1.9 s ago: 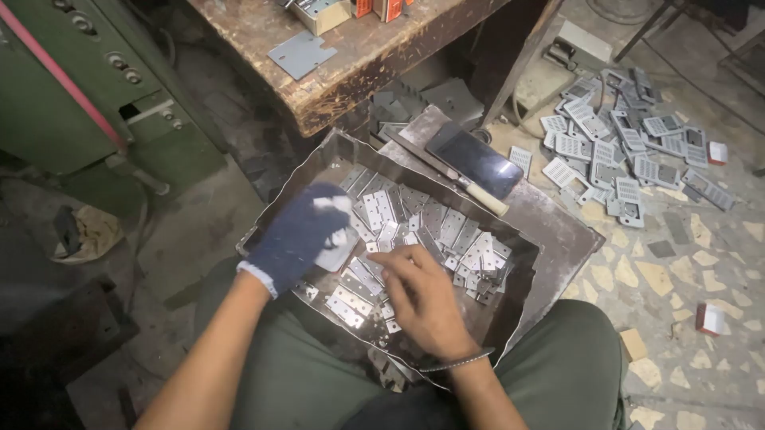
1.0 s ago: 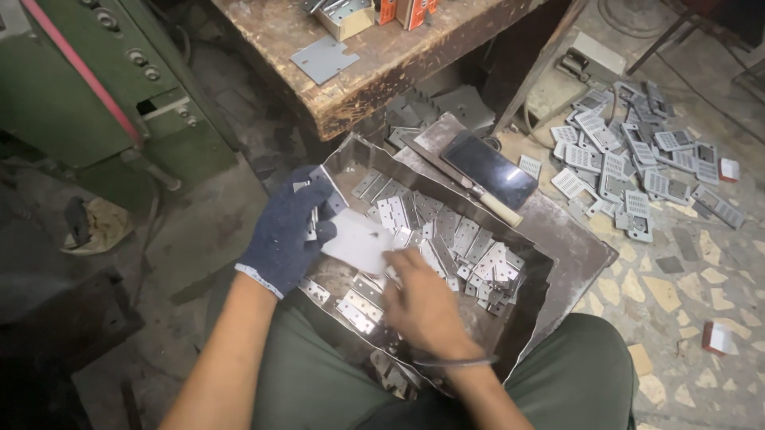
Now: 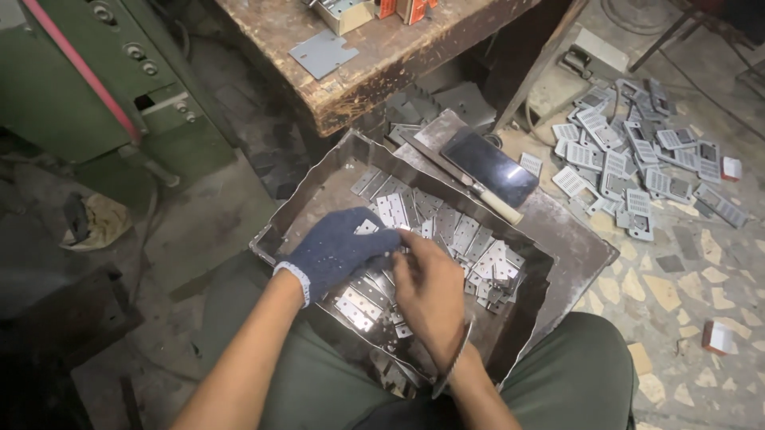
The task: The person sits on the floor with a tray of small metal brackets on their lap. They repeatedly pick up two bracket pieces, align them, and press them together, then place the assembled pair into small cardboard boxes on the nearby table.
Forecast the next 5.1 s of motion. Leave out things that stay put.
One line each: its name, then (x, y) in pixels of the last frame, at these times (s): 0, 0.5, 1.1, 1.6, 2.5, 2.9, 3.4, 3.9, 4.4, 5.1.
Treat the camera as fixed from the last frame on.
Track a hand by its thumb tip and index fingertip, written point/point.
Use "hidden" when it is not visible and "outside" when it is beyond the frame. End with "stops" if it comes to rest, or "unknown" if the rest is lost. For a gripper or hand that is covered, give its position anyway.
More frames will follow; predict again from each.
stack of metal hinges: (367, 228) (371, 234) (369, 240) (367, 249) (376, 241) (372, 243) (373, 243) (372, 232) (371, 240) (373, 243)
small steel hinge: hidden hidden hidden (407, 245) (410, 240) (411, 243) (413, 251) (434, 240) hidden hidden
left hand: (381, 255)/(398, 242) (382, 257)/(398, 250) (378, 264)/(399, 257) (379, 260)/(394, 236) (401, 250)/(405, 253) (403, 256)/(400, 252) (396, 251)/(396, 245) (372, 236)/(385, 213) (392, 241)/(401, 238) (393, 248)/(398, 245)
right hand: (395, 257)/(400, 230) (393, 264)/(402, 233) (407, 269)/(416, 225) (416, 250)/(412, 233) (414, 251)/(408, 244) (413, 252)/(408, 244) (425, 250)/(414, 248) (440, 247)/(442, 227) (415, 248)/(408, 240) (425, 250)/(413, 250)

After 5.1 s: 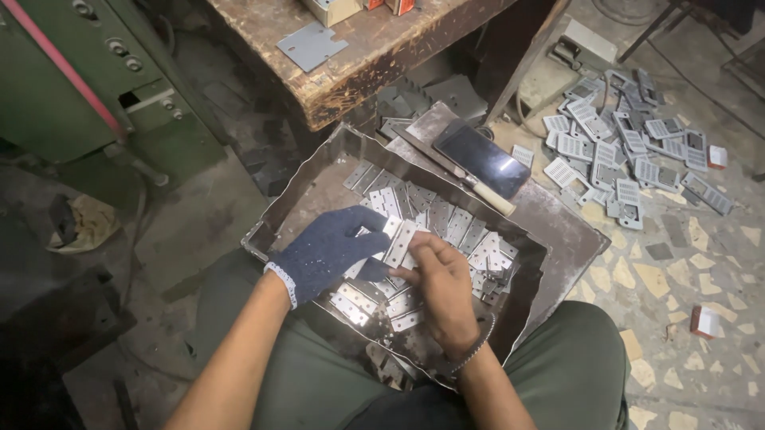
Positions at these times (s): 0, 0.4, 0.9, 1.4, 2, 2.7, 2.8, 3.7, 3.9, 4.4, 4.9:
stack of metal hinges: (361, 238) (360, 238) (362, 232) (365, 233) (373, 241) (359, 227) (360, 225) (352, 263) (351, 273) (353, 246) (354, 222)
small steel hinge: (398, 241) (418, 239) hidden hidden hidden hidden hidden hidden hidden hidden hidden
small steel hinge: hidden hidden (393, 236) (396, 239) (403, 243) (413, 246) (415, 243) hidden hidden hidden hidden
small steel hinge: hidden hidden hidden hidden hidden hidden hidden (392, 242) (399, 242) (399, 237) (421, 239)
left hand: (381, 242)/(386, 239) (370, 237)/(382, 223) (379, 240)/(390, 234) (380, 240)/(391, 233) (391, 253)/(396, 241) (365, 248)/(382, 232) (363, 252)/(386, 233) (364, 247)/(381, 241) (381, 244)/(391, 245) (384, 250)/(392, 241) (356, 256)/(384, 239)
right hand: (414, 243)/(402, 244) (437, 233)/(420, 234) (410, 241)/(400, 232) (405, 245)/(399, 236) (405, 253)/(400, 249) (428, 236)/(417, 235) (429, 236)/(423, 228) (409, 244)/(400, 238) (404, 244)/(399, 240) (402, 242)/(399, 243) (427, 232)/(422, 223)

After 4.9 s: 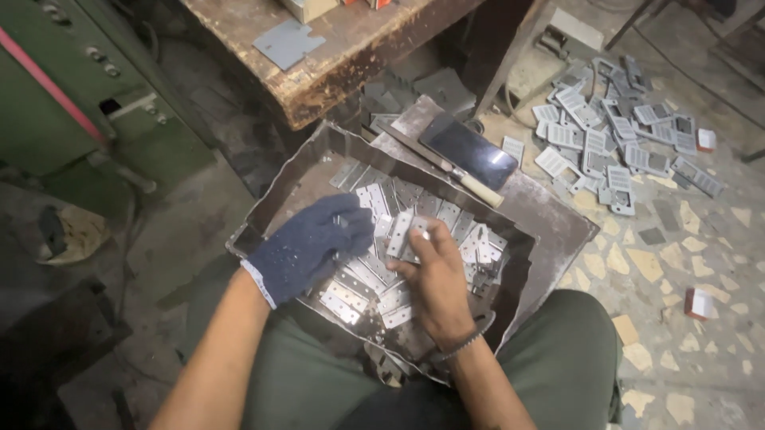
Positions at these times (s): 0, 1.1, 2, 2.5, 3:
stack of metal hinges: (341, 222) (339, 269) hidden hidden hidden
left hand: (344, 256)/(371, 239) (372, 243)/(379, 232) (361, 242)/(368, 211) (373, 247)/(379, 233) (370, 249)/(375, 233)
right hand: (414, 229)/(410, 221) (395, 242)/(392, 236) (399, 244)/(396, 228) (386, 252)/(385, 244) (379, 259)/(380, 243)

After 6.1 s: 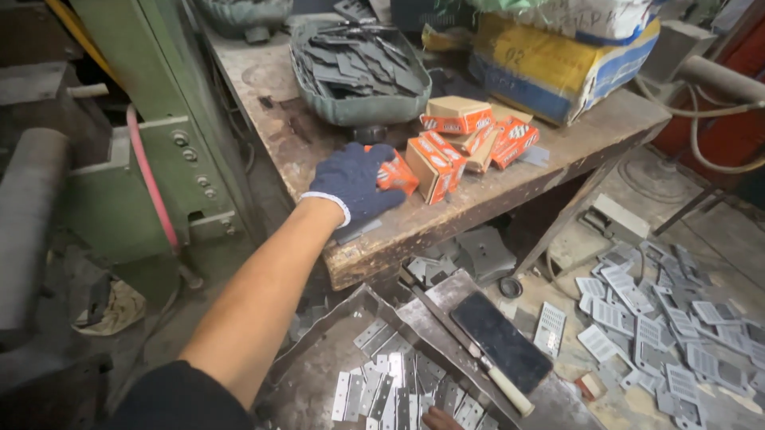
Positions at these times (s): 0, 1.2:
orange printed carton: (394, 174) (390, 193)
left hand: (403, 203)/(389, 158) (384, 202)/(378, 170)
right hand: (428, 427)/(425, 413) (413, 418)/(418, 414)

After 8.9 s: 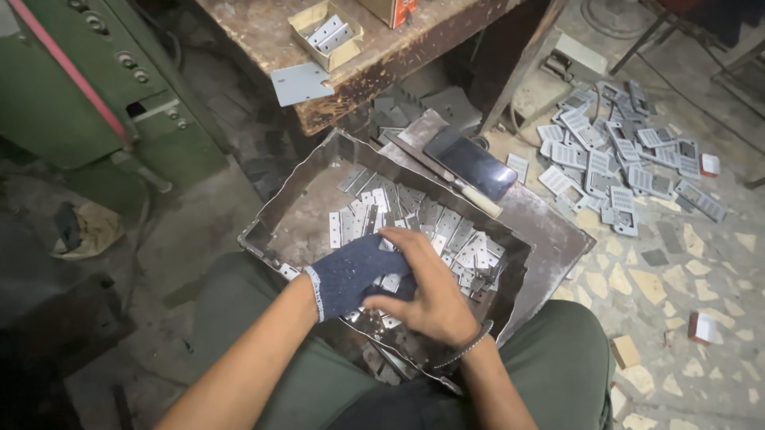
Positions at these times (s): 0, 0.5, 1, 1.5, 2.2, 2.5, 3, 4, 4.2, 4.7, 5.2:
stack of metal hinges: (390, 272) (386, 247) (382, 249) (379, 249) (376, 238) (373, 237) (380, 245) (373, 250) (372, 249) (382, 249) (378, 238)
small steel hinge: hidden hidden (406, 244) (406, 254) (413, 245) (407, 245) (407, 240) (438, 235) hidden hidden hidden
small steel hinge: hidden hidden hidden hidden hidden hidden hidden hidden (412, 238) (425, 239) (438, 237)
left hand: (393, 294)/(416, 268) (396, 284)/(410, 262) (398, 241)/(404, 235) (403, 279)/(409, 248) (400, 244)/(406, 246) (397, 238)/(402, 237) (408, 252)/(410, 245) (394, 234)/(397, 226) (396, 239)/(403, 232) (410, 252)/(416, 247) (388, 242)/(399, 229)
right hand: (368, 298)/(382, 233) (373, 278)/(390, 226) (416, 239)/(403, 230) (423, 241)/(417, 238) (421, 243)/(424, 231) (419, 245)/(422, 227) (419, 245)/(423, 230) (432, 239)/(433, 219) (425, 243)/(420, 232) (421, 243)/(424, 238) (442, 239)/(444, 221)

